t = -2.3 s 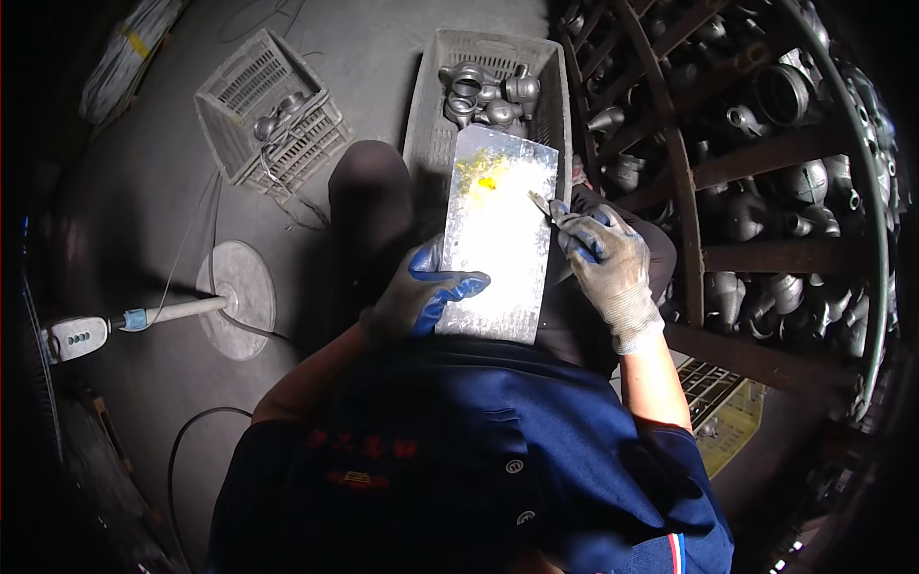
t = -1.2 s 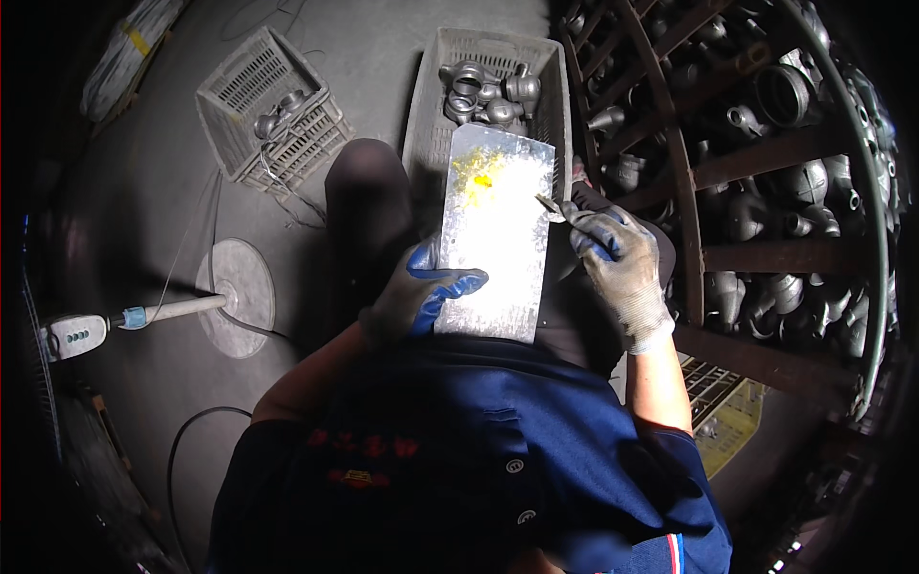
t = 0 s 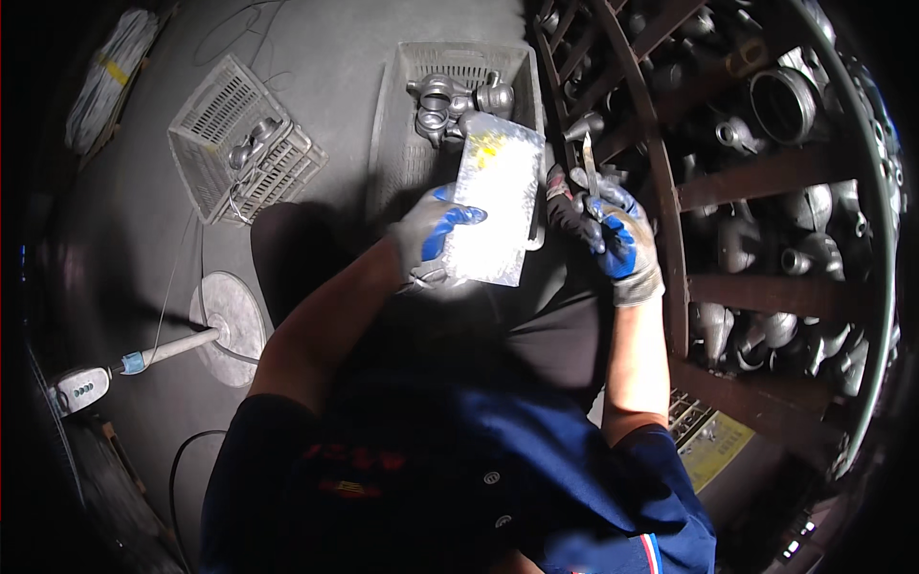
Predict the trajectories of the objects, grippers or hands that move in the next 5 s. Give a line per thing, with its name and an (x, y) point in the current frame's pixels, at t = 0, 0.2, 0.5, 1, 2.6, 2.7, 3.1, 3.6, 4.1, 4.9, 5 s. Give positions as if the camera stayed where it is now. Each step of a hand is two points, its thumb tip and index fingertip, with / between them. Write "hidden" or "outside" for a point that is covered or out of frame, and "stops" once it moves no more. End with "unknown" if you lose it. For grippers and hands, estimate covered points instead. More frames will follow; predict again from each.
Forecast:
metal plate with yellow putty: (494, 199) (509, 201) (519, 205) stops
small putty knife: (590, 172) (575, 172) (576, 162) (571, 169) (523, 187) (523, 188) (527, 206) (532, 205) (527, 194) (453, 261) (449, 261)
silver cast meter housing: (472, 141) (472, 141) (472, 141) (465, 153) (397, 225) (403, 226) (419, 229) (407, 229) (397, 238) (374, 248) (373, 249)
left hand: (482, 217)/(500, 200) (503, 213)/(515, 198) (518, 223)/(522, 213) (492, 190)/(488, 168) (327, 202)/(357, 153) (330, 201)/(360, 153) (346, 222)/(364, 167) (320, 254)/(335, 169) (398, 316)/(367, 179) (390, 263)/(380, 195) (395, 267)/(376, 194)
right hand: (603, 204)/(584, 176) (591, 200)/(563, 182) (587, 187)/(564, 175) (584, 190)/(560, 179) (500, 230)/(489, 221) (506, 232)/(491, 224) (516, 236)/(496, 240) (517, 231)/(501, 226) (515, 232)/(501, 213) (494, 309)/(486, 271) (498, 313)/(488, 274)

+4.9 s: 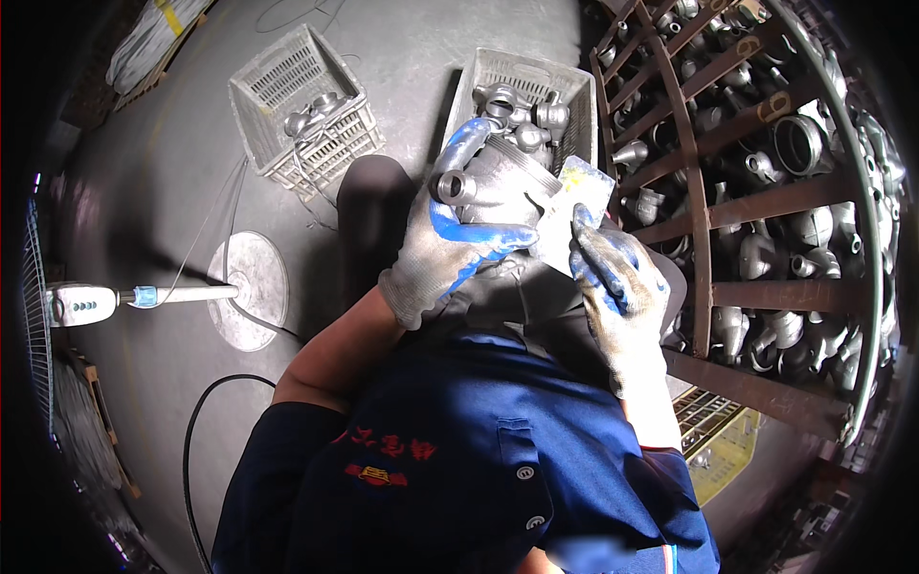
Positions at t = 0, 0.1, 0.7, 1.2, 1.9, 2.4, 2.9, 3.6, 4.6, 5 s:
small putty knife: (554, 218) (551, 218) (564, 241) (569, 224) (563, 233) (565, 233) (564, 235) (556, 243) (559, 232) (562, 239)
left hand: (503, 210)/(496, 155) (506, 214)/(493, 153) (529, 259)/(501, 142) (508, 241)/(510, 168) (523, 245)/(500, 147) (502, 231)/(525, 152) (509, 219)/(499, 154) (505, 230)/(503, 160) (522, 240)/(500, 157) (513, 231)/(508, 163)
right hand: (580, 265)/(583, 228) (583, 269)/(584, 231) (602, 268)/(583, 241) (606, 276)/(590, 233) (595, 263)/(581, 232) (599, 268)/(586, 239) (585, 273)/(583, 238) (582, 277)/(577, 245) (586, 264)/(570, 232) (593, 272)/(572, 239)

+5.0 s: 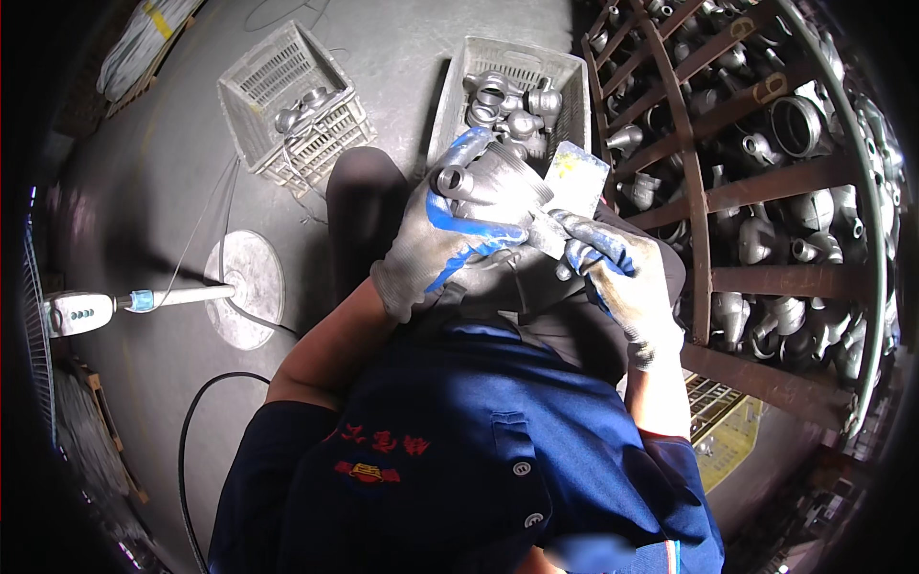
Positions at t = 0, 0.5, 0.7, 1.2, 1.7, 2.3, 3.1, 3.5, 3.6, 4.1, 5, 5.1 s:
small putty knife: (554, 225) (559, 231) (559, 228) (556, 231) (600, 197) (585, 197) (619, 199) (594, 233) (628, 225) (616, 218) stops
silver cast meter housing: (498, 188) (501, 196) (500, 198) (501, 195) (514, 204) (514, 204) (510, 204) (505, 202) (504, 196) (520, 195) stops
left hand: (500, 217)/(495, 149) (511, 233)/(512, 146) (502, 234)/(512, 158) (510, 226)/(508, 156) (525, 254)/(508, 160) (525, 257)/(522, 168) (506, 236)/(505, 174) (507, 250)/(514, 186) (506, 248)/(514, 181) (502, 235)/(511, 190) (488, 172)/(485, 146) (498, 185)/(486, 145)
right hand: (587, 258)/(564, 225) (590, 253)/(565, 235) (588, 255)/(569, 236) (584, 256)/(569, 229) (553, 220)/(560, 191) (545, 212)/(550, 213) (575, 216)/(584, 171) (564, 246)/(557, 207) (588, 237)/(581, 208) (576, 240)/(574, 247) (565, 242)/(564, 228) (570, 243)/(568, 230)

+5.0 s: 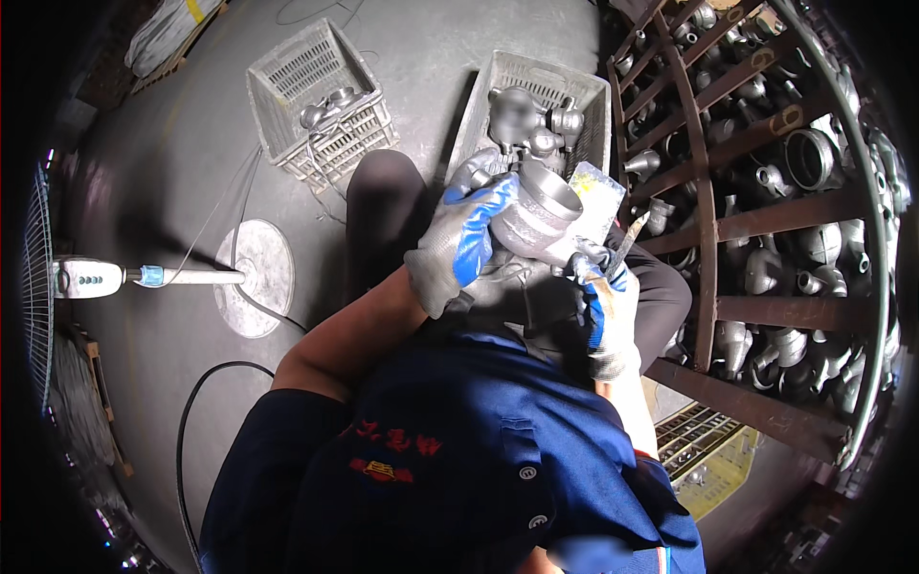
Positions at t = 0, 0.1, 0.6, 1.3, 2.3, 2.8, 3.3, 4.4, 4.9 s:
small putty knife: (626, 244) (630, 245) (633, 251) (612, 248) (616, 216) (590, 261) (574, 243) stops
silver cast meter housing: (536, 212) (541, 213) (542, 213) (534, 214) (529, 221) (507, 208) (506, 214) stops
left hand: (507, 185)/(506, 160) (516, 198)/(507, 159) (478, 175)/(524, 147) (513, 168)/(523, 123) (497, 205)/(520, 161) (476, 180)/(504, 156) (482, 192)/(501, 152) (497, 209)/(514, 166) (496, 223)/(511, 184)
right hand: (576, 260)/(576, 246) (581, 261)/(580, 248) (576, 264)/(581, 243) (567, 272)/(567, 257) (574, 240)/(566, 237) (604, 285)/(606, 246) (606, 295)/(599, 255) (608, 284)/(599, 257) (611, 279)/(602, 256)

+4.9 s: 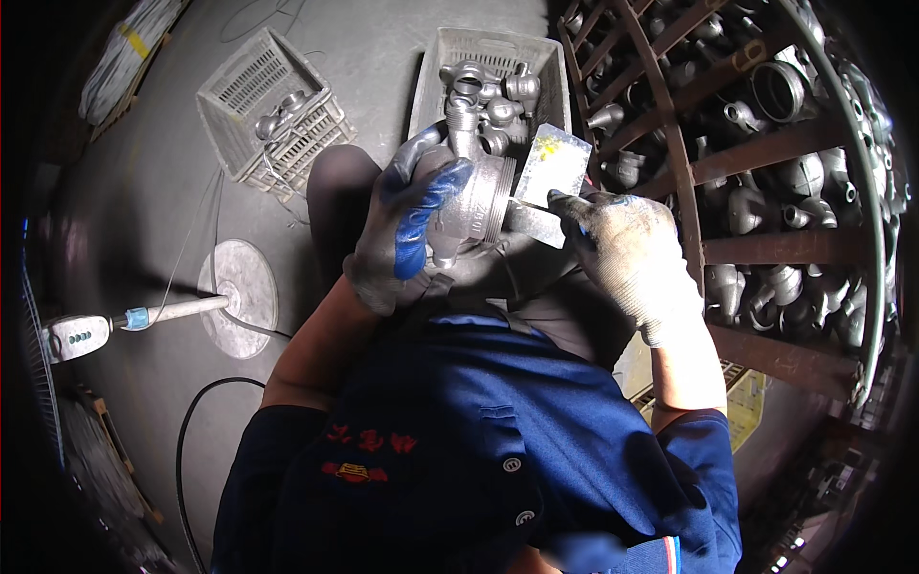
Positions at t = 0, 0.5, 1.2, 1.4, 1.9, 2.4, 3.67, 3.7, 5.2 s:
small putty knife: (540, 210) (537, 204) (551, 181) (553, 170) (584, 182) (577, 199) (621, 189) (620, 190) (605, 191)
silver cast meter housing: (464, 194) (461, 188) (479, 197) (476, 196) (468, 185) (467, 189) (514, 149) (515, 149) (528, 181)
left hand: (454, 199)/(464, 156) (444, 179)/(462, 142) (458, 195)/(472, 169) (441, 186)/(470, 155) (426, 195)/(482, 140) (415, 190)/(457, 136) (442, 120)/(462, 102) (442, 118)/(459, 99) (475, 178)/(503, 113)
right hand: (586, 238)/(573, 216) (585, 238)/(572, 208) (522, 198)/(524, 199) (516, 209)/(519, 210) (538, 207)/(533, 178) (546, 222)/(529, 206) (559, 205)/(568, 170) (559, 206)/(568, 170) (591, 210)/(564, 202)

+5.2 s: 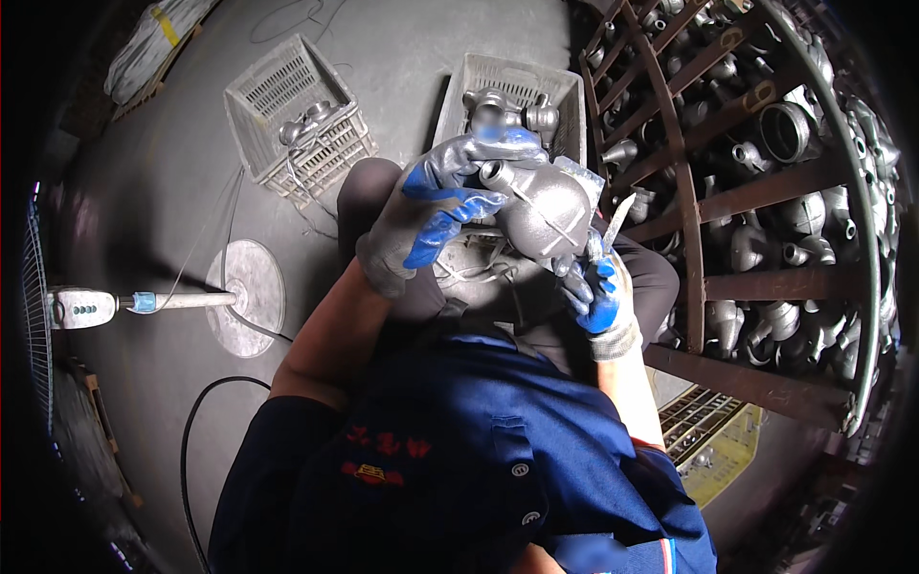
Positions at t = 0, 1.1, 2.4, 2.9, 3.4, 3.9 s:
small putty knife: (615, 225) (655, 200) (522, 255) stops
silver cast meter housing: (543, 211) (546, 191) (487, 176) stops
left hand: (496, 205)/(526, 147) (452, 185)/(494, 139) (447, 130)/(498, 130) (441, 133)/(489, 132) stops
right hand: (600, 242)/(575, 233) (634, 202)/(607, 205) (553, 297)/(544, 261) (541, 287)/(533, 256) (548, 292)/(538, 259) (549, 294)/(540, 261)

